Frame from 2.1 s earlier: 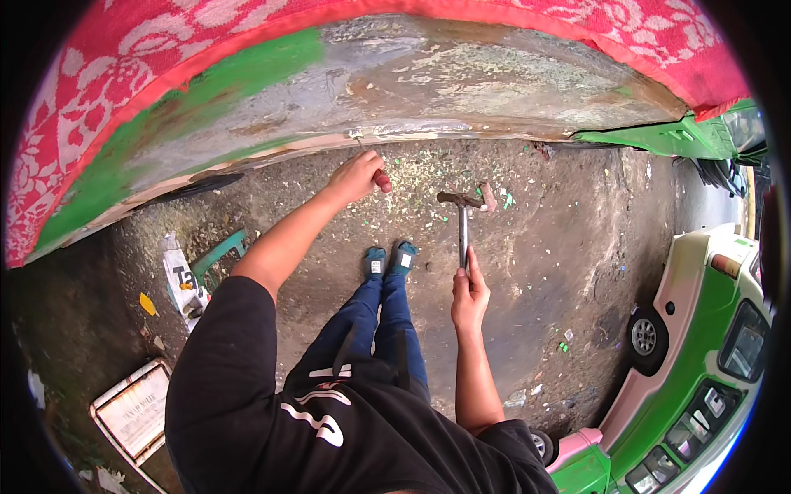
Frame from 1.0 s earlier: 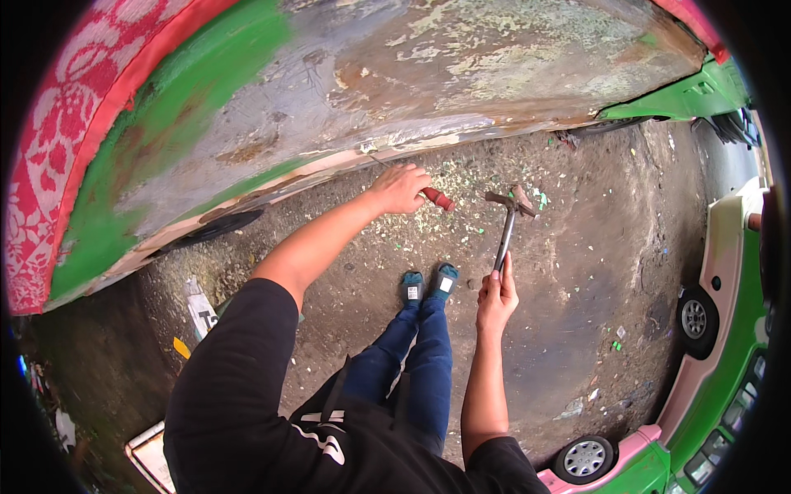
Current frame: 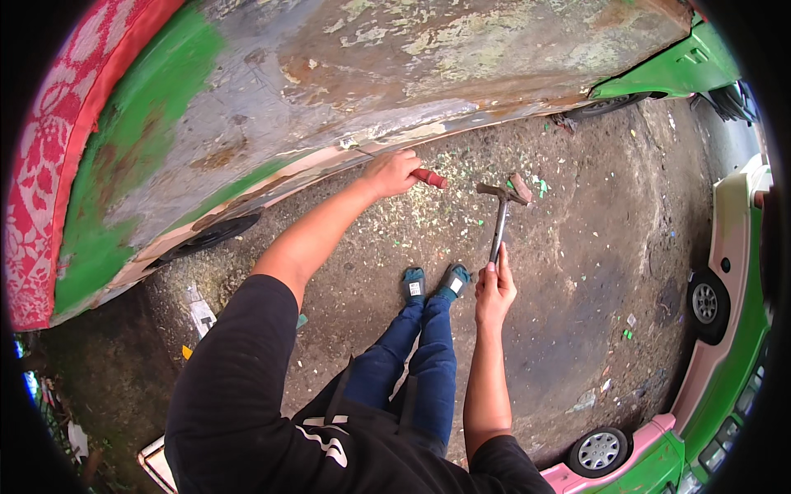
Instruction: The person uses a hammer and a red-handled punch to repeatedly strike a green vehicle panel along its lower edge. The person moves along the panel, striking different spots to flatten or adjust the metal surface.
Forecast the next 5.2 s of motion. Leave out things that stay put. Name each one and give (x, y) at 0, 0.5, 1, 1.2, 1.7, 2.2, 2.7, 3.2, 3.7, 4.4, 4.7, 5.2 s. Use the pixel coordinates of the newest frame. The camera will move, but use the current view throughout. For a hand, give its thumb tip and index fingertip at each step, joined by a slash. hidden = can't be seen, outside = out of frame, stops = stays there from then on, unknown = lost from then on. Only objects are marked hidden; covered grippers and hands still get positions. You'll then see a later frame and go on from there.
metal hammer: (499, 222) (454, 201) (492, 202) (476, 211) (477, 224) (469, 234) (465, 238) (450, 235) (383, 227) (448, 210) (444, 222) (443, 227)
red-handled punch: (420, 174) (421, 176) (393, 168) (409, 176) (375, 192) (360, 205) (359, 202) (360, 196) (358, 176) (362, 197) (359, 200) (349, 197)
left hand: (416, 175)/(410, 172) (415, 175)/(410, 171) (390, 172)/(384, 168) (408, 179)/(402, 171) (393, 183)/(376, 179) (377, 191)/(367, 188) (380, 187)/(366, 185) (378, 179)/(366, 181) (371, 156)/(362, 167) (375, 178)/(370, 181) (373, 179)/(367, 182) (364, 173)/(362, 179)
right hand: (489, 266)/(501, 245) (451, 238)/(462, 218) (475, 240)/(489, 222) (464, 252)/(476, 233) (472, 266)/(481, 244) (467, 282)/(476, 256) (464, 285)/(473, 260) (455, 283)/(461, 256) (419, 258)/(400, 233) (450, 257)/(458, 231) (449, 266)/(457, 244) (448, 272)/(455, 251)

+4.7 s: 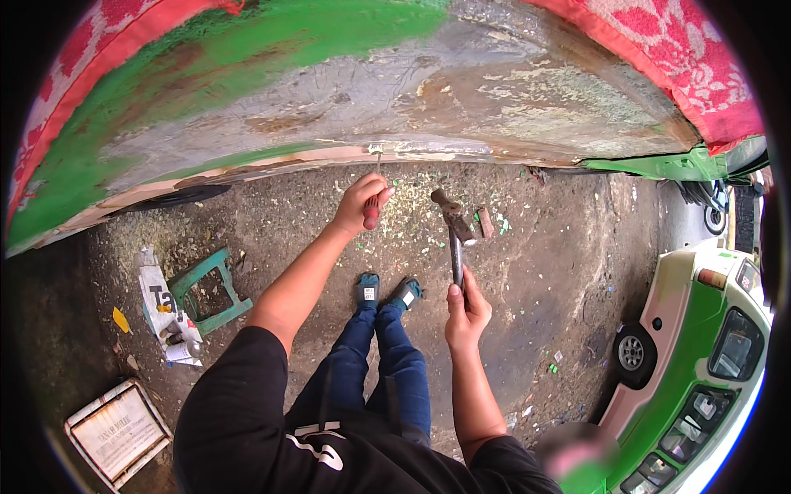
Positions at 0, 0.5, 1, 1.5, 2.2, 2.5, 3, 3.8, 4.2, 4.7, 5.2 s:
metal hammer: (455, 247) (451, 251) (448, 251) (465, 256) (496, 249) (513, 253) (504, 234) (502, 225) (502, 238) (495, 246) (483, 230)
red-handled punch: (372, 205) (365, 200) (363, 204) (410, 196) (422, 188) (424, 181) (426, 165) (421, 163) (405, 199) (422, 191) (429, 163)
left hand: (391, 189)/(384, 190) (387, 182)/(382, 186) (386, 184)/(376, 188) (422, 188)/(409, 184) (426, 184)/(416, 183) (429, 175)/(424, 176) (422, 166)/(428, 161) (416, 165)/(423, 159) (408, 193)/(404, 193) (425, 184)/(418, 183) (425, 160)/(423, 159)
right hand: (453, 286)/(461, 268) (449, 290)/(457, 273) (446, 289)/(455, 271) (459, 296)/(468, 277) (483, 287)/(488, 273) (483, 280)/(501, 266) (477, 260)/(497, 246) (477, 248)/(495, 233) (484, 263)/(498, 249) (476, 279)/(488, 264) (466, 256)/(481, 243)

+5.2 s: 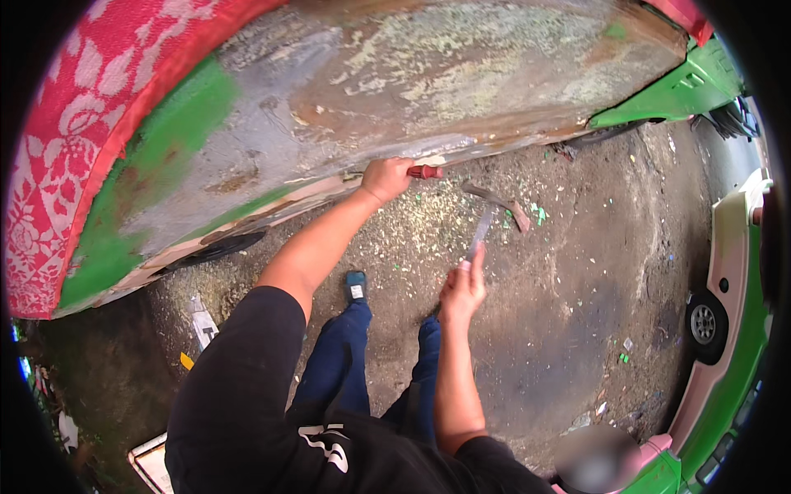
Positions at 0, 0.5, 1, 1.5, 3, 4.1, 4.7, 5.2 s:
metal hammer: (482, 227) (501, 251) (458, 229) (485, 235) (481, 240) (480, 263) (437, 243) (474, 251)
red-handled punch: (417, 172) (420, 185) (421, 181) (418, 183) (413, 195) (413, 205) (414, 191) (409, 187)
left hand: (411, 171)/(410, 169) (412, 185)/(416, 181) (415, 184)/(417, 181) (413, 182)/(414, 180) (406, 194)/(410, 190) (403, 204)/(406, 201) (406, 190)/(410, 186) (407, 188)/(409, 184)
right hand: (467, 259)/(485, 241) (469, 275)/(487, 264) (447, 261)/(466, 243) (457, 261)/(475, 248) (460, 272)/(477, 257) (445, 283)/(447, 272) (429, 272)/(431, 260) (445, 273)/(448, 261)

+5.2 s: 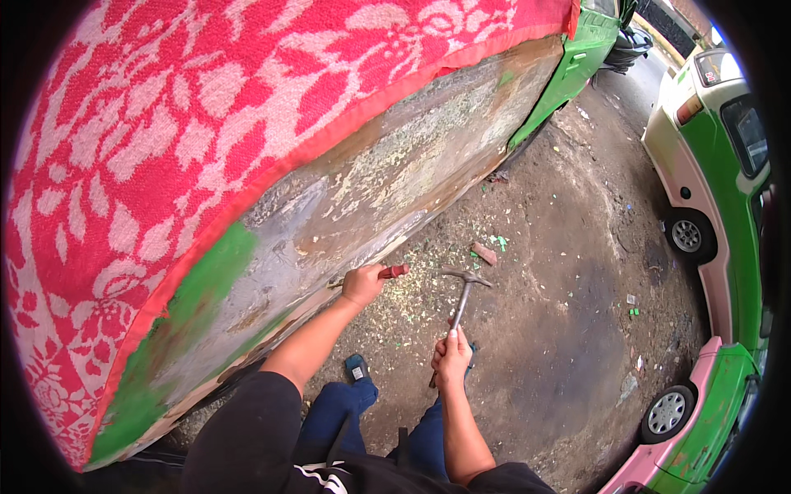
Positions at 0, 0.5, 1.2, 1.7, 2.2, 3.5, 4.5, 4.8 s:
metal hammer: (462, 301) (441, 296) (448, 293) (490, 303) (536, 311) (448, 422) (432, 319) (415, 312)
red-handled punch: (387, 273) (391, 275) (387, 270) (401, 304) (404, 321) outside (320, 478) (305, 463)
left hand: (385, 275)/(386, 271) (387, 279)/(388, 271) (384, 276)/(385, 271) (399, 302)/(398, 299) (409, 331)/(405, 319) (317, 489)/(320, 485) (320, 466)/(315, 463) (307, 451)/(300, 449)
right hand: (448, 330)/(445, 320) (443, 324)/(438, 316) (447, 321)/(443, 312) (489, 334)/(483, 324) (547, 344)/(537, 336) (462, 441)/(476, 443) (464, 346)/(480, 351) (449, 341)/(458, 344)

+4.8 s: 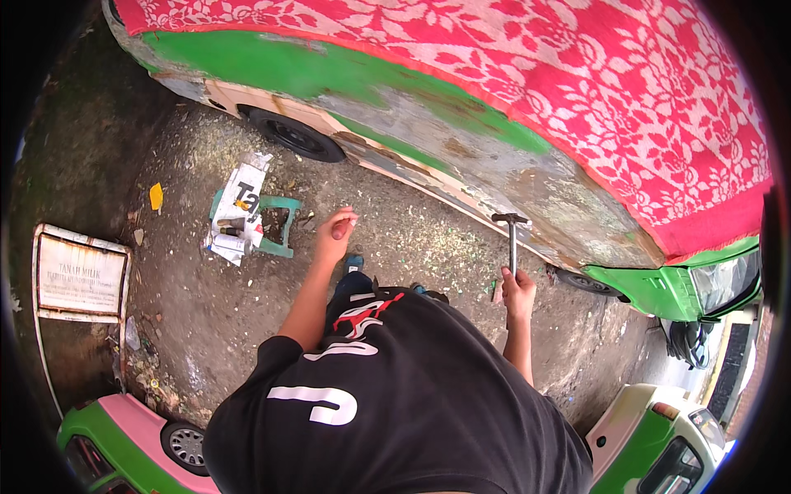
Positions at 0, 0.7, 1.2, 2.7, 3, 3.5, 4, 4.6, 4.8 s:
metal hammer: (513, 243) (431, 213) (411, 220) (380, 205) (371, 194) (367, 196) (369, 187) (376, 194) (376, 202)
red-handled punch: (341, 227) (355, 176) (357, 175) (357, 172) (360, 170) (366, 162) (366, 161) (358, 163) (357, 168)
left hand: (353, 224)/(355, 218) (360, 176)/(367, 170) (354, 178)/(365, 170) (356, 174)/(363, 165) (359, 173)/(364, 165) (367, 162)/(369, 157) (368, 162)/(370, 156) (361, 166)/(362, 160) (359, 169)/(362, 162)
right hand: (506, 270)/(504, 277) (426, 236)/(427, 247) (405, 241)/(412, 248) (380, 226)/(387, 227) (378, 215)/(384, 215) (372, 211)/(378, 209) (372, 209)/(378, 210) (375, 212)/(381, 216) (377, 220)/(383, 222)

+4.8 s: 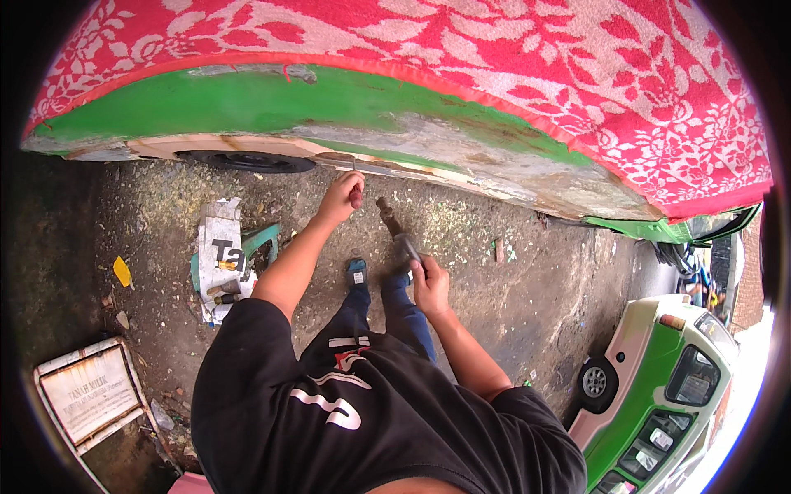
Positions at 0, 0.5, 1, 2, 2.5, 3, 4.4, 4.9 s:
metal hammer: (400, 238) (398, 242) (384, 223) (386, 231) (396, 250) (382, 224) (393, 216) (406, 238)
left hand: (357, 194)/(359, 186) (358, 193)/(364, 185) (359, 182)/(363, 176) (357, 188)/(363, 181) (358, 193)/(363, 186) (357, 184)/(362, 177) (364, 189)/(369, 183) (369, 195)/(375, 187)
right hand: (412, 262)/(414, 258) (412, 265)/(415, 263) (402, 246)/(408, 245) (399, 253)/(404, 252) (408, 272)/(413, 273) (398, 250)/(403, 251) (407, 242)/(412, 246) (415, 262)/(417, 263)

